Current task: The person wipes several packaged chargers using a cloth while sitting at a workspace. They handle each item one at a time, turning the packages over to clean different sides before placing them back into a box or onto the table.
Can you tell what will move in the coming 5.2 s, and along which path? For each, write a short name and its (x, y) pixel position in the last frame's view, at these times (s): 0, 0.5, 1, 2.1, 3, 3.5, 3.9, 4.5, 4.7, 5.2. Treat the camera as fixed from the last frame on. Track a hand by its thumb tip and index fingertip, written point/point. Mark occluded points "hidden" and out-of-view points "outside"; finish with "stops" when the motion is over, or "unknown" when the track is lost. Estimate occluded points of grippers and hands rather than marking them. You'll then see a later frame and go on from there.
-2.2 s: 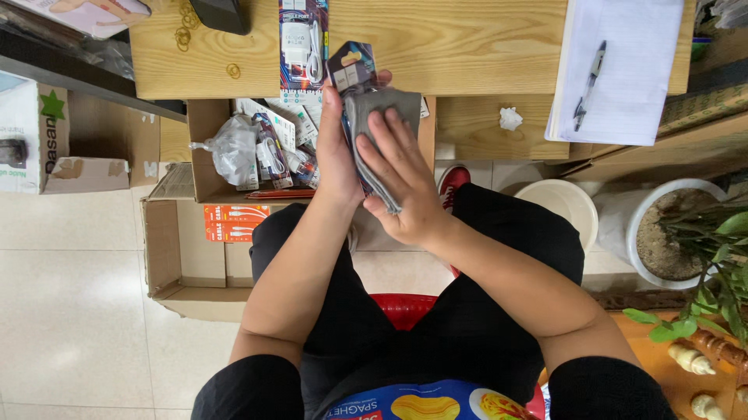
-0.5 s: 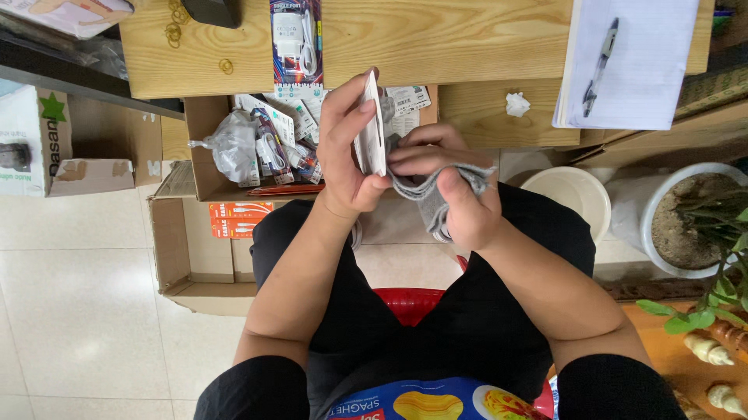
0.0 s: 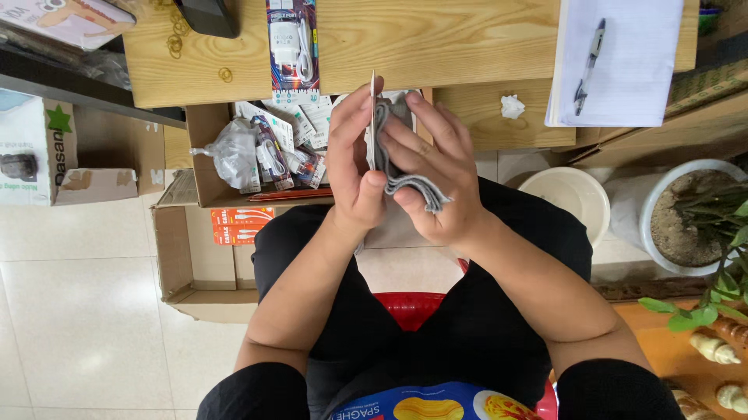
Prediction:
packaged white charger: (373, 138) (367, 140) (373, 131) (393, 134) (402, 127) (350, 119) (376, 122) (348, 108) (369, 120) (303, 102)
grey cloth: (400, 163) (399, 195) (393, 158) (435, 123) (441, 111) (401, 132) (419, 115) (432, 102) (396, 99) (359, 141)
left hand: (372, 182)/(374, 108) (359, 164)/(363, 103) (356, 144)/(373, 89) (369, 139)/(385, 87) (372, 126)/(404, 80) (293, 98)/(337, 50) (338, 95)/(364, 67) (304, 98)/(322, 45) (334, 104)/(371, 72) (244, 90)/(269, 36)
right hand: (402, 201)/(376, 144) (419, 213)/(378, 186) (392, 178)/(380, 135) (445, 110)/(414, 99) (428, 112)/(429, 89) (392, 144)/(391, 122) (407, 128)/(408, 106) (432, 111)/(423, 95) (394, 152)/(389, 100) (370, 185)/(355, 156)

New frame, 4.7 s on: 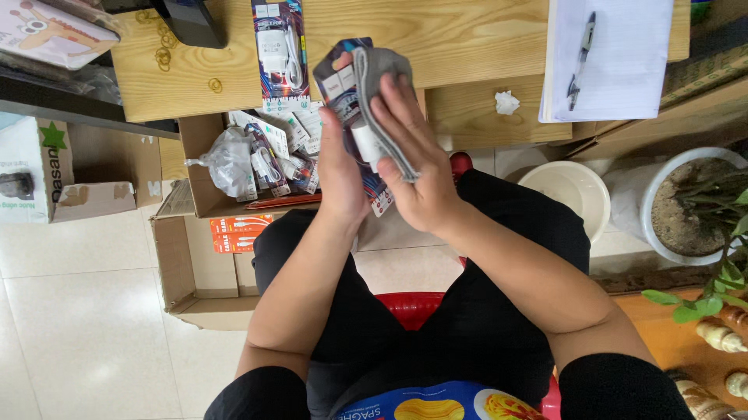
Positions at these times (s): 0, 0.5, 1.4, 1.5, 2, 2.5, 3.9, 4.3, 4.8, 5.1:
packaged white charger: (356, 128) (289, 113) (304, 116) (284, 108) (366, 139) (304, 113) (356, 133) (298, 118) (353, 128) (293, 115)
grey cloth: (381, 107) (346, 152) (372, 150) (367, 152) (382, 120) (346, 151) (386, 127) (346, 152) (376, 131) (346, 154)
left hand: (320, 115)/(357, 80) (227, 106)/(251, 49) (244, 116)/(304, 54) (221, 111)/(269, 49) (350, 130)/(365, 78) (260, 105)/(261, 60) (316, 115)/(345, 78) (244, 105)/(303, 61) (322, 121)/(351, 83) (237, 107)/(267, 54)
right hand: (381, 161)/(374, 109) (360, 194)/(342, 167) (373, 173)/(363, 144) (372, 172)/(358, 149) (395, 174)/(377, 112) (340, 215)/(326, 178) (398, 168)/(370, 112) (343, 207)/(326, 153) (373, 179)/(368, 113) (349, 210)/(331, 165)

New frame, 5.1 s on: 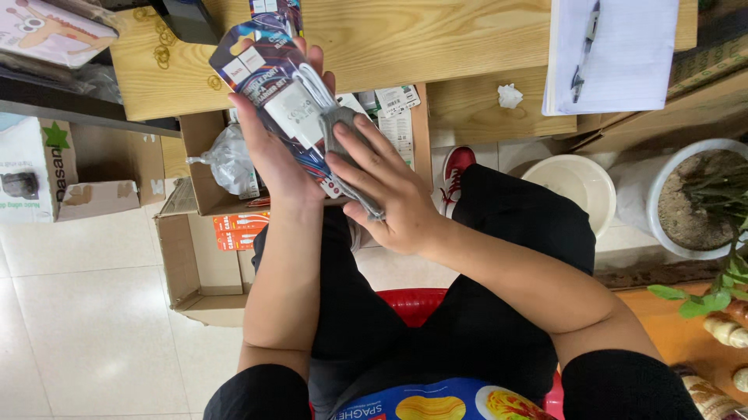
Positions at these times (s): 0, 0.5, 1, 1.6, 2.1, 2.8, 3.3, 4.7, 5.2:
packaged white charger: (292, 111) (377, 127) (347, 121) (297, 111) (299, 114) (291, 116) (276, 103) (299, 115) (307, 113)
grey cloth: (346, 149) (409, 126) (384, 137) (384, 146) (339, 156) (339, 165) (390, 164) (348, 177) (354, 186)
left hand: (236, 103)/(265, 50) (358, 144)/(358, 73) (334, 158)/(313, 85) (251, 108)/(243, 67) (244, 113)/(279, 69) (229, 107)/(239, 64) (211, 105)/(252, 54) (240, 111)/(297, 60) (249, 115)/(292, 56)
right hand: (350, 207)/(331, 161) (452, 147)/(400, 87) (373, 169)/(383, 112) (415, 149)/(372, 120) (343, 227)/(315, 182) (353, 213)/(324, 193) (416, 158)/(387, 150) (350, 206)/(329, 171) (358, 199)/(333, 177)

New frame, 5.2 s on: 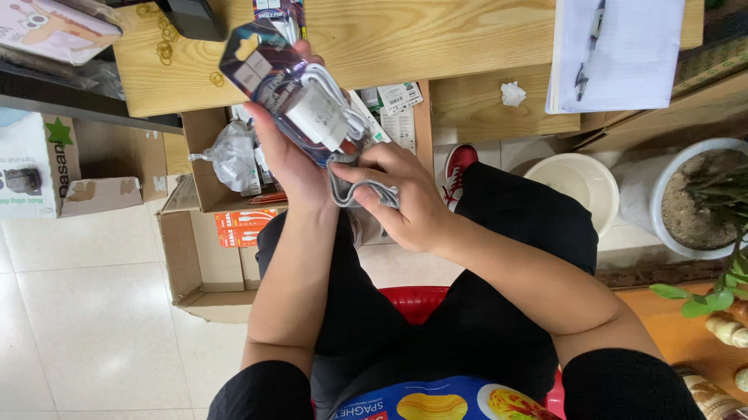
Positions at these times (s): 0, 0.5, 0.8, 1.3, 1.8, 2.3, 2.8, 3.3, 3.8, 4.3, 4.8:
packaged white charger: (310, 111) (297, 114) (321, 104) (294, 107) (272, 101) (289, 109) (285, 96) (350, 113) (293, 102) (349, 114) (286, 94)
grey cloth: (356, 184) (386, 147) (352, 144) (342, 163) (347, 153) (361, 163) (408, 128) (393, 108) (404, 145) (414, 123) (384, 141)
left hand: (252, 112)/(295, 54) (231, 95)/(284, 64) (274, 88)/(339, 82) (240, 96)/(302, 61) (218, 107)/(269, 54) (247, 124)/(285, 68) (236, 98)/(287, 46) (312, 110)/(349, 83) (223, 100)/(270, 76) (301, 115)/(339, 94) (223, 98)/(262, 54)
right hand: (360, 197)/(335, 174) (406, 123)/(388, 133) (372, 209)/(337, 169) (339, 230)/(321, 190) (364, 190)/(341, 151) (378, 167)/(349, 145) (462, 93)/(425, 92) (402, 143)/(393, 91) (426, 141)/(406, 115) (436, 114)/(406, 92) (393, 140)/(381, 164)

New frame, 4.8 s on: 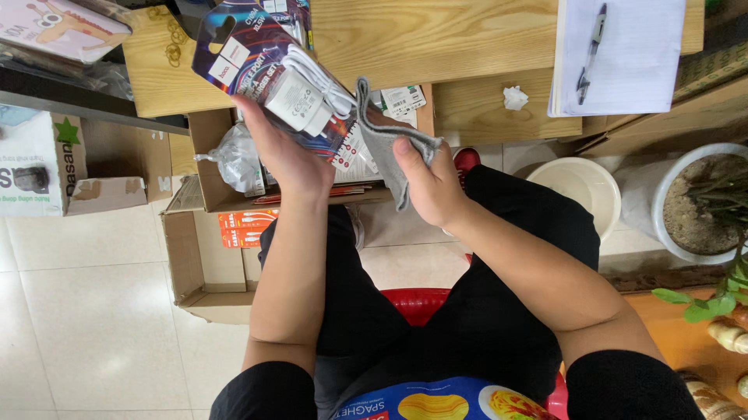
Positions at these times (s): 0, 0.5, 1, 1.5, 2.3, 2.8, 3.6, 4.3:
packaged white charger: (292, 96) (301, 93) (308, 99) (279, 97) (266, 91) (290, 94) (313, 95) (299, 89)
grey cloth: (388, 142) (349, 159) (345, 171) (377, 135) (334, 158) (407, 127) (368, 136) (351, 166)
left hand: (232, 99)/(270, 57) (256, 105)/(319, 67) (261, 114)/(338, 84) (229, 110)/(295, 64) (221, 108)/(291, 65) (243, 106)/(309, 60) (268, 92)/(327, 66) (254, 101)/(313, 68)
right hand: (397, 141)/(385, 165) (347, 228)/(325, 188) (344, 251)/(315, 202) (393, 158)/(384, 157) (332, 220)/(308, 182) (444, 99)/(439, 115) (374, 190)/(355, 142) (345, 239)/(322, 191)

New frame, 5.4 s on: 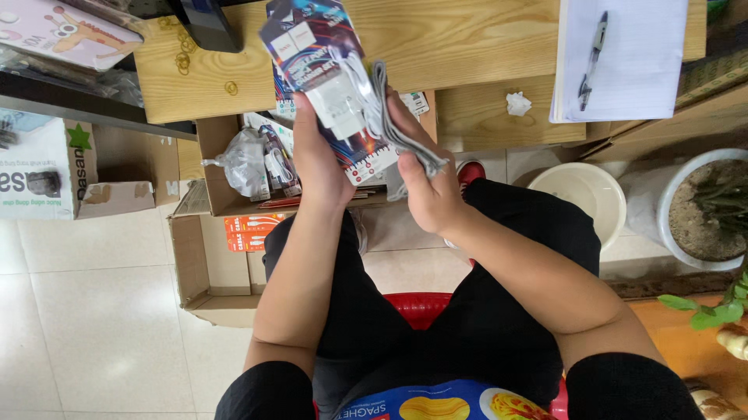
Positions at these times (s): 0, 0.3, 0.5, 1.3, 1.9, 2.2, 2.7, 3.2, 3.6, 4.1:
packaged white charger: (335, 96) (376, 105) (377, 106) (361, 92) (413, 105) (361, 117) (361, 128) (361, 116) (323, 113) (329, 121)
grey cloth: (400, 128) (425, 109) (428, 108) (378, 155) (457, 144) (408, 160) (399, 163) (380, 193) (369, 191) (370, 197)
left hand: (296, 100)/(336, 80) (344, 116)/(383, 86) (340, 120)/(392, 86) (351, 112)/(360, 71) (432, 161)/(379, 67) (391, 124)/(341, 71) (369, 126)/(355, 97) (359, 109)/(355, 98) (365, 112)/(305, 113) (338, 124)/(311, 130)
right hand: (408, 157)/(393, 107) (418, 133)/(424, 77) (425, 131)/(425, 76) (384, 206)/(370, 155) (464, 151)/(431, 99) (427, 193)/(397, 148) (414, 208)/(380, 160) (405, 243)/(366, 192) (384, 231)/(351, 182) (384, 228)/(355, 178)

